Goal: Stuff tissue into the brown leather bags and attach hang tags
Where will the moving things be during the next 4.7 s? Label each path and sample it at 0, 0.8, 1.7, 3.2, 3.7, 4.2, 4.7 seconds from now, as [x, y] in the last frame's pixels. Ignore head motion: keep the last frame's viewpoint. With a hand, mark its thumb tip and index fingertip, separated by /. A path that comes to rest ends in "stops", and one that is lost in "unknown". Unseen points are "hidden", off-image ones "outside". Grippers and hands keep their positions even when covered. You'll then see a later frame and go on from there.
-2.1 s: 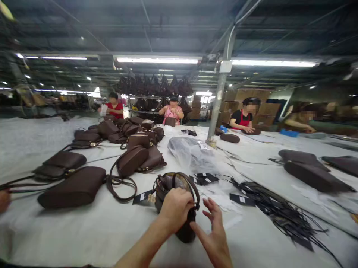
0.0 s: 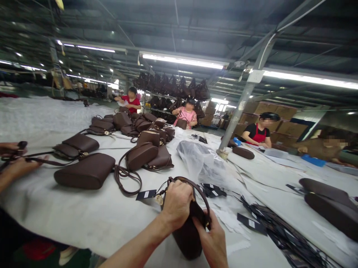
brown leather bag with hang tag: [185, 220] [209, 236] [208, 229] [224, 227] [228, 228] [225, 228] [224, 230]
left hand: [191, 193]/[191, 198] [188, 197]/[188, 202] [208, 230]/[209, 223] [229, 238]/[231, 229] [228, 238]/[237, 241] [229, 241]/[234, 235] [232, 250]/[234, 233]
right hand: [194, 215]/[198, 216] [231, 239]/[232, 236] [225, 213]/[219, 215] [232, 232]/[229, 222] [251, 232]/[242, 221] [237, 232]/[228, 230] [237, 232]/[225, 228]

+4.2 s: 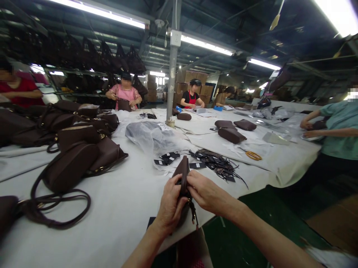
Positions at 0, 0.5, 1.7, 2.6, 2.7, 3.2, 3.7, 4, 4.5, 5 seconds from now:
brown leather bag with hang tag: [181, 190] [180, 195] [164, 206] [157, 206] [156, 207] [150, 209] [146, 208] [146, 207] [140, 203] [137, 216]
left hand: [186, 198]/[188, 190] [189, 203]/[187, 189] [175, 205]/[177, 185] [162, 195]/[161, 200] [162, 193]/[162, 198] [163, 191]/[162, 196] [164, 197]/[161, 200] [166, 198]/[167, 192] [163, 193]/[159, 196] [161, 196]/[159, 195]
right hand: [189, 188]/[183, 190] [189, 187]/[181, 189] [174, 191]/[180, 202] [169, 185]/[175, 194] [169, 185]/[174, 194] [169, 185]/[173, 192] [168, 187]/[174, 195] [167, 187]/[172, 195] [166, 187]/[172, 192] [162, 189]/[171, 195]

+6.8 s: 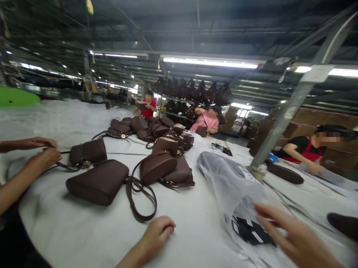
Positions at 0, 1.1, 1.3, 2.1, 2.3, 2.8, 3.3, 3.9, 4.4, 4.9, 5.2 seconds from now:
brown leather bag with long strap: [158, 168] [165, 175] [176, 192] outside outside outside outside [186, 257] outside [200, 266] outside
left hand: [171, 229]/[176, 231] [151, 175]/[150, 162] [169, 196]/[175, 183] [216, 224]/[243, 224] [245, 224]/[274, 227] outside [172, 205]/[164, 204] [164, 198]/[165, 199] [168, 244]/[163, 209] [180, 252]/[172, 209] [185, 265]/[182, 221]
right hand: [258, 221]/[250, 210] [173, 208]/[174, 189] [184, 190]/[182, 186] [239, 242]/[230, 247] [267, 252]/[251, 244] outside unknown

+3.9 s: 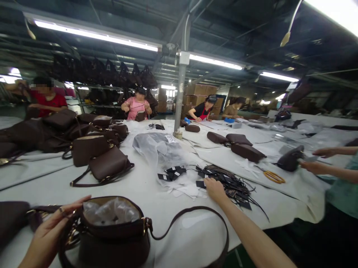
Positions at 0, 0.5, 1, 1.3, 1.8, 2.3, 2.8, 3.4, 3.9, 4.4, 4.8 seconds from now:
brown leather bag with long strap: [114, 234] [111, 238] [125, 230] [137, 225] [102, 250] [102, 250] [123, 232] [120, 235] [104, 249] [105, 244] [110, 240]
black hang tag with gold lettering: [201, 184] [201, 217] [194, 190] [159, 220] [114, 247] outside outside outside [79, 262] [90, 245] [100, 238]
left hand: [71, 207]/[81, 206] [80, 244]/[62, 220] [110, 236]/[91, 209] [117, 241]/[105, 211] outside outside [101, 240]/[107, 227] [94, 220]/[105, 211] [88, 221]/[96, 217] [92, 213]/[95, 215] [97, 210]/[97, 213]
right hand: [208, 186]/[203, 184] [206, 219]/[210, 224] [195, 191]/[193, 189] [168, 211]/[166, 212] [134, 238]/[132, 240] outside/[112, 257] [105, 242]/[112, 246] [102, 240]/[105, 249] [96, 225]/[103, 228] [97, 212]/[105, 212] [98, 207]/[106, 209]

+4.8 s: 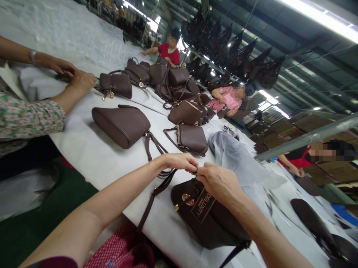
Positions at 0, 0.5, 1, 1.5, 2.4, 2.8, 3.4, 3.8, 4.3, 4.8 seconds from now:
brown leather bag with long strap: [209, 215] [208, 215] [209, 217] [210, 218] [218, 221] [219, 220] [221, 221] stops
black hang tag with gold lettering: [204, 205] [206, 202] [208, 208] [204, 205] [209, 207] [210, 202] [209, 203] [209, 201] [217, 216] hidden
left hand: [194, 173]/[196, 176] [194, 178]/[200, 175] [182, 182]/[190, 177] [179, 172]/[188, 165] [192, 180]/[188, 181] [192, 177]/[189, 177] [199, 178]/[192, 179] [200, 175]/[193, 177] [196, 170]/[192, 171] [189, 168]/[188, 171]
right hand: [199, 173]/[199, 178] [200, 172]/[203, 176] [198, 174]/[192, 175] [195, 174]/[193, 177] [197, 173]/[197, 178] [201, 170]/[201, 174] [201, 172]/[202, 177] [201, 172]/[200, 173] [220, 210]/[203, 202] [206, 185]/[199, 186]

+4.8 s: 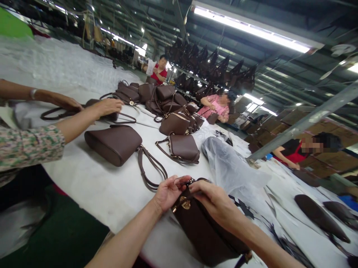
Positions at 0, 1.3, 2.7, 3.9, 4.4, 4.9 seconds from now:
brown leather bag with long strap: [210, 225] [210, 229] [252, 253] [251, 264] [240, 250] [232, 232]
left hand: [177, 178]/[178, 181] [181, 185]/[186, 172] outside/[194, 227] [259, 191]/[258, 184] [233, 154]/[217, 158] [221, 145]/[223, 151]
right hand: [194, 192]/[188, 194] [187, 179]/[184, 178] outside/[178, 249] [324, 196]/[309, 209] outside [268, 211]/[262, 230]

